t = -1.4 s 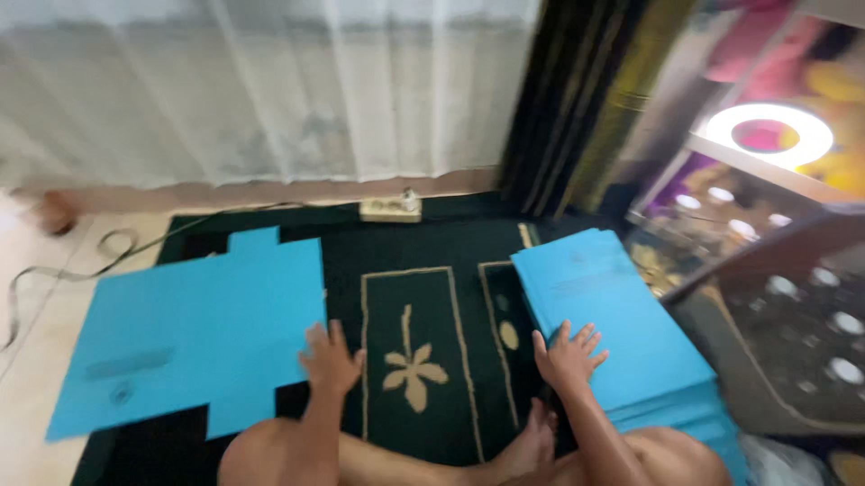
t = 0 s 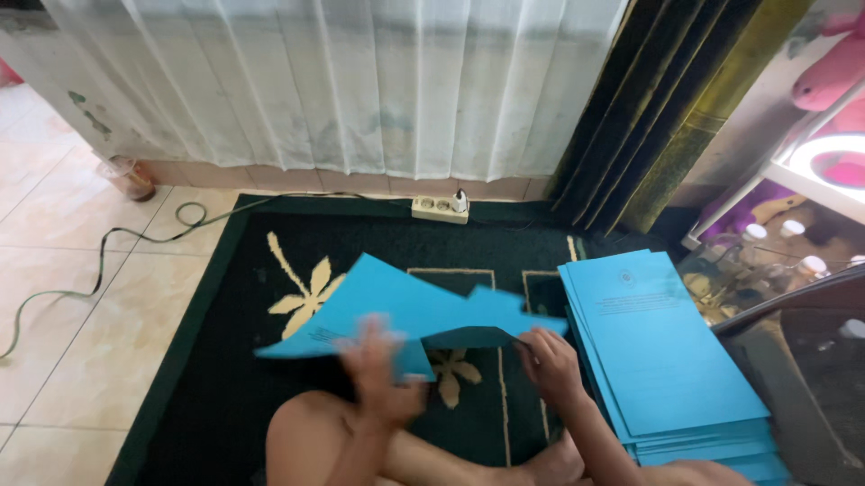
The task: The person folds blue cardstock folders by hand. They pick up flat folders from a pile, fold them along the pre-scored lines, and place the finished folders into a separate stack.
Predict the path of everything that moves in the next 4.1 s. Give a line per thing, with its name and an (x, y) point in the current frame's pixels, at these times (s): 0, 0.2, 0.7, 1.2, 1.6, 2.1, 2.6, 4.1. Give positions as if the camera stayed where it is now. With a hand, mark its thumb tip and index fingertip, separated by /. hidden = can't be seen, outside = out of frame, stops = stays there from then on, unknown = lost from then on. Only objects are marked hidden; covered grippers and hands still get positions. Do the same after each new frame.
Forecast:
blue cardstock folder: (406, 313) (452, 300) (420, 331) (404, 330) stops
left hand: (420, 372)/(401, 334) (336, 361)/(304, 330) (465, 384)/(452, 349) (465, 386)/(448, 348) (467, 390)/(448, 349) (466, 394)/(449, 352) (464, 393)/(446, 352) (466, 404)/(449, 345)
right hand: (518, 344)/(517, 345) (569, 312)/(573, 329) (542, 300)/(539, 320) (475, 355)/(493, 325) (476, 319)/(491, 293) (472, 302)/(491, 279) (471, 393)/(493, 357) (483, 356)/(503, 349)

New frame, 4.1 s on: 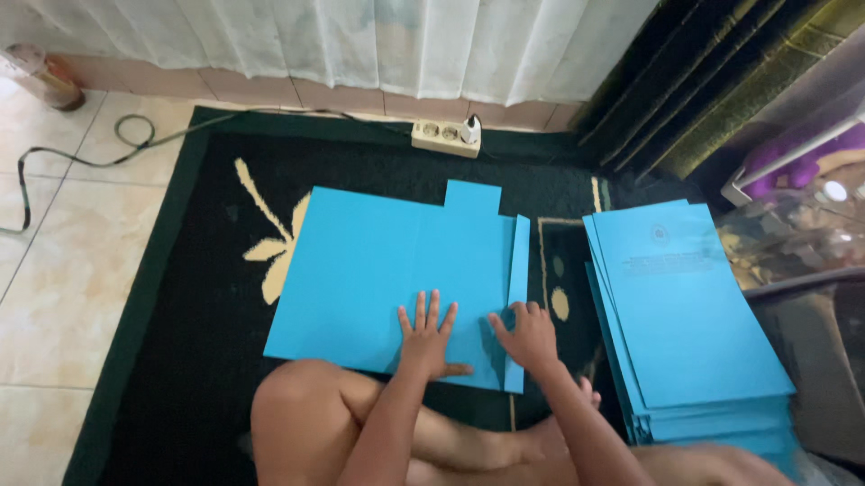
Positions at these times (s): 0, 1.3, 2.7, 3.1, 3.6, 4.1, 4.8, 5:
blue cardstock folder: (400, 286) (398, 290) (427, 291) (482, 292) (477, 291) (475, 278) (477, 287) (478, 288)
left hand: (471, 372)/(454, 306) (472, 370)/(456, 310) (353, 279)/(334, 277) (517, 359)/(509, 329) (492, 334)/(472, 294) (495, 341)/(476, 292) (477, 306)/(447, 277) (467, 256)/(444, 227)
right hand: (491, 318)/(512, 311) (387, 258)/(406, 226) (516, 330)/(521, 307) (550, 302)/(539, 298) (493, 281)/(518, 252) (383, 232)/(406, 199) (494, 310)/(523, 282) (492, 307)/(522, 278)

